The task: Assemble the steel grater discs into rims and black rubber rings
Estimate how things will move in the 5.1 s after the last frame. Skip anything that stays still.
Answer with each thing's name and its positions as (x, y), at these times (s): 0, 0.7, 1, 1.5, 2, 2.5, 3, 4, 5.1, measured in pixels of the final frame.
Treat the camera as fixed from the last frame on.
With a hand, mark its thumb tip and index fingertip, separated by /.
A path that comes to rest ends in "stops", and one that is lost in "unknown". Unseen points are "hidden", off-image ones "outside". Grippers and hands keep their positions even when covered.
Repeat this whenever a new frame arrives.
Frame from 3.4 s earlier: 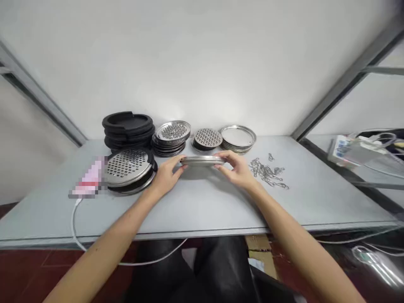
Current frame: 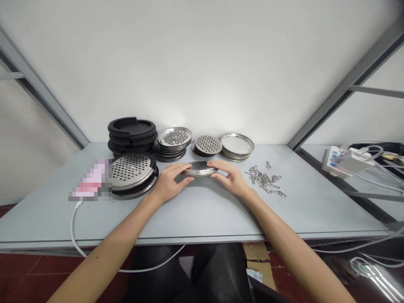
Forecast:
steel grater disc in rim: (199, 168) (200, 171) (202, 168) (203, 171) (202, 166) (203, 167) (202, 166) (200, 162) (197, 160)
left hand: (193, 178)/(193, 166) (196, 183)/(197, 172) (190, 175)/(192, 164) (195, 183)/(196, 172) (190, 175)/(192, 167) (191, 176)/(192, 167) (189, 172)/(190, 168) (188, 168)/(191, 167) (178, 159)/(181, 153)
right hand: (211, 176)/(207, 166) (210, 179)/(205, 169) (217, 170)/(210, 164) (211, 177)/(209, 165) (221, 165)/(214, 160) (217, 168)/(214, 162) (217, 169)/(214, 160) (218, 165)/(213, 163) (205, 177)/(204, 180)

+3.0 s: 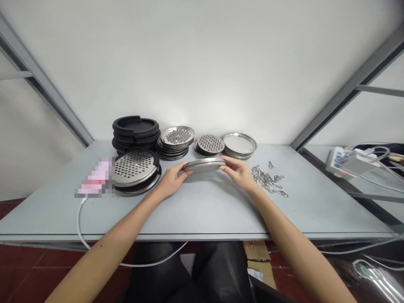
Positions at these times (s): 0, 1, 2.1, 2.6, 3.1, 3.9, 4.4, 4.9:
steel grater disc in rim: (204, 165) (203, 160) (199, 158) (201, 155) (207, 159) (204, 166) stops
left hand: (191, 171)/(192, 166) (191, 166)/(193, 165) (181, 157)/(184, 151) (188, 164)/(187, 157) (190, 171)/(190, 156) (193, 176)/(200, 165) (196, 179)/(199, 166) (195, 179)/(204, 169)
right hand: (219, 168)/(216, 159) (220, 163)/(216, 162) (208, 175)/(206, 178) (215, 165)/(211, 164) (225, 163)/(221, 155) (216, 170)/(210, 162) stops

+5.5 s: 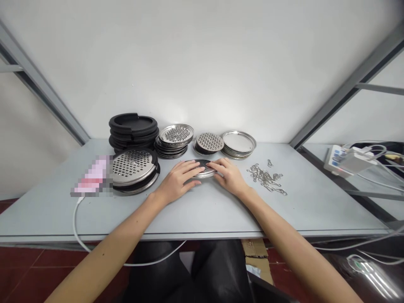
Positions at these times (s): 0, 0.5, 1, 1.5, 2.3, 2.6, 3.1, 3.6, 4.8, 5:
steel grater disc in rim: (201, 168) (201, 169) (201, 170) (199, 169) (199, 173) (199, 173) (201, 169) (200, 173) (214, 172) (214, 171)
left hand: (199, 183)/(206, 168) (196, 180)/(204, 170) (195, 179)/(203, 169) (198, 185)/(200, 169) (196, 184)/(191, 163) (197, 186)/(192, 165) (198, 187)/(195, 165) (196, 182)/(195, 167) (139, 136)/(137, 120) (129, 135)/(126, 127)
right hand: (213, 172)/(205, 164) (210, 178)/(204, 163) (210, 179)/(205, 166) (209, 183)/(204, 168) (206, 183)/(206, 163) (205, 187)/(205, 163) (206, 185)/(207, 159) (205, 189)/(206, 164) (226, 167)/(216, 164) (224, 166)/(216, 164)

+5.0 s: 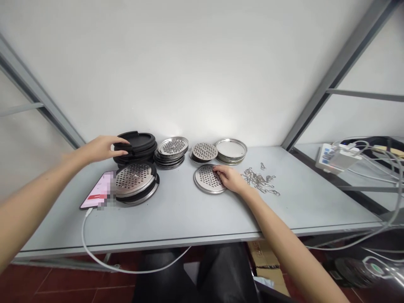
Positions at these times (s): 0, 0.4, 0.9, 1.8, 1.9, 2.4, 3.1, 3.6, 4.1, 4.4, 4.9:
steel grater disc in rim: (210, 178) (210, 179) (210, 179) (221, 178) (220, 177) (218, 176) (211, 177) (201, 179) (201, 180) stops
black rubber ring holder: (134, 141) (133, 140) (117, 138) (188, 184) (187, 183) (186, 181) (185, 181) (187, 181) (189, 181) stops
left hand: (131, 151)/(128, 144) (127, 150)/(126, 142) (111, 148)/(114, 142) (183, 199)/(191, 193) (182, 197)/(190, 191) (191, 190)/(192, 181) (190, 188)/(191, 177) (188, 186)/(193, 181) (187, 188)/(186, 173) (189, 200)/(189, 177) (189, 202)/(192, 180)
right hand: (219, 173)/(211, 171) (217, 173)/(211, 171) (213, 177)/(212, 173) (221, 173)/(223, 166) (221, 173)/(224, 165) (210, 191)/(209, 175) (208, 186)/(200, 179) (201, 197)/(194, 188) (213, 174)/(211, 169) (208, 187)/(208, 168) (206, 192)/(206, 167)

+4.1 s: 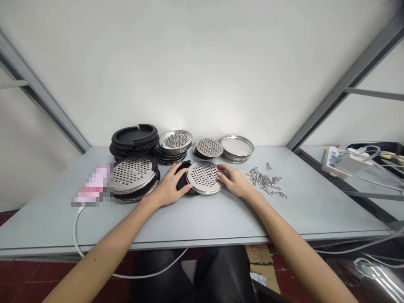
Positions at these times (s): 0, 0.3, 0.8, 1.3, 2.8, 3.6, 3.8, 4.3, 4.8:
black rubber ring holder: (193, 178) (194, 180) (195, 181) (196, 181) (196, 183) (195, 182) (195, 183) (195, 182) (200, 184)
left hand: (191, 185)/(189, 170) (193, 199)/(193, 174) (192, 201)/(196, 178) (192, 195)/(187, 165) (194, 199)/(190, 167) (192, 199)/(188, 166) (193, 198)/(188, 166) (193, 197)/(186, 166) (195, 201)/(192, 168)
right hand: (218, 172)/(216, 166) (213, 186)/(213, 165) (210, 191)/(211, 164) (216, 193)/(214, 167) (211, 199)/(209, 169) (213, 196)/(210, 168) (212, 196)/(210, 168) (209, 198)/(208, 170) (217, 197)/(212, 167)

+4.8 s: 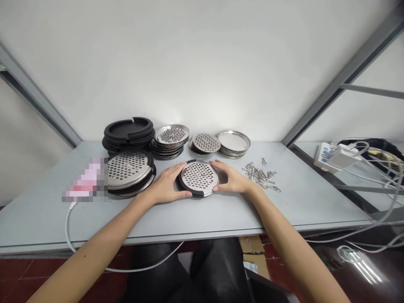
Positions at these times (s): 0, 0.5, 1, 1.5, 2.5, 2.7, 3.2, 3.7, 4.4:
steel grater disc in rim: (200, 178) (200, 179) (199, 180) (200, 176) (202, 169) (202, 167) (200, 168) (198, 163) (124, 156)
black rubber ring holder: (196, 178) (196, 181) (195, 180) (196, 177) (200, 172) (199, 170) (198, 172) (196, 170) (122, 163)
left hand: (191, 195)/(188, 163) (189, 196)/(187, 163) (188, 196)/(188, 167) (191, 195)/(190, 169) (188, 182)/(193, 168) (188, 181)/(193, 167) (186, 182)/(191, 168) (179, 184)/(185, 168) (109, 181)/(111, 166)
right hand: (213, 192)/(209, 162) (213, 195)/(207, 163) (212, 195)/(207, 163) (211, 189)/(208, 163) (216, 169)/(212, 156) (216, 167)/(217, 156) (228, 158)/(216, 156) (218, 165)/(215, 160) (214, 170)/(212, 163)

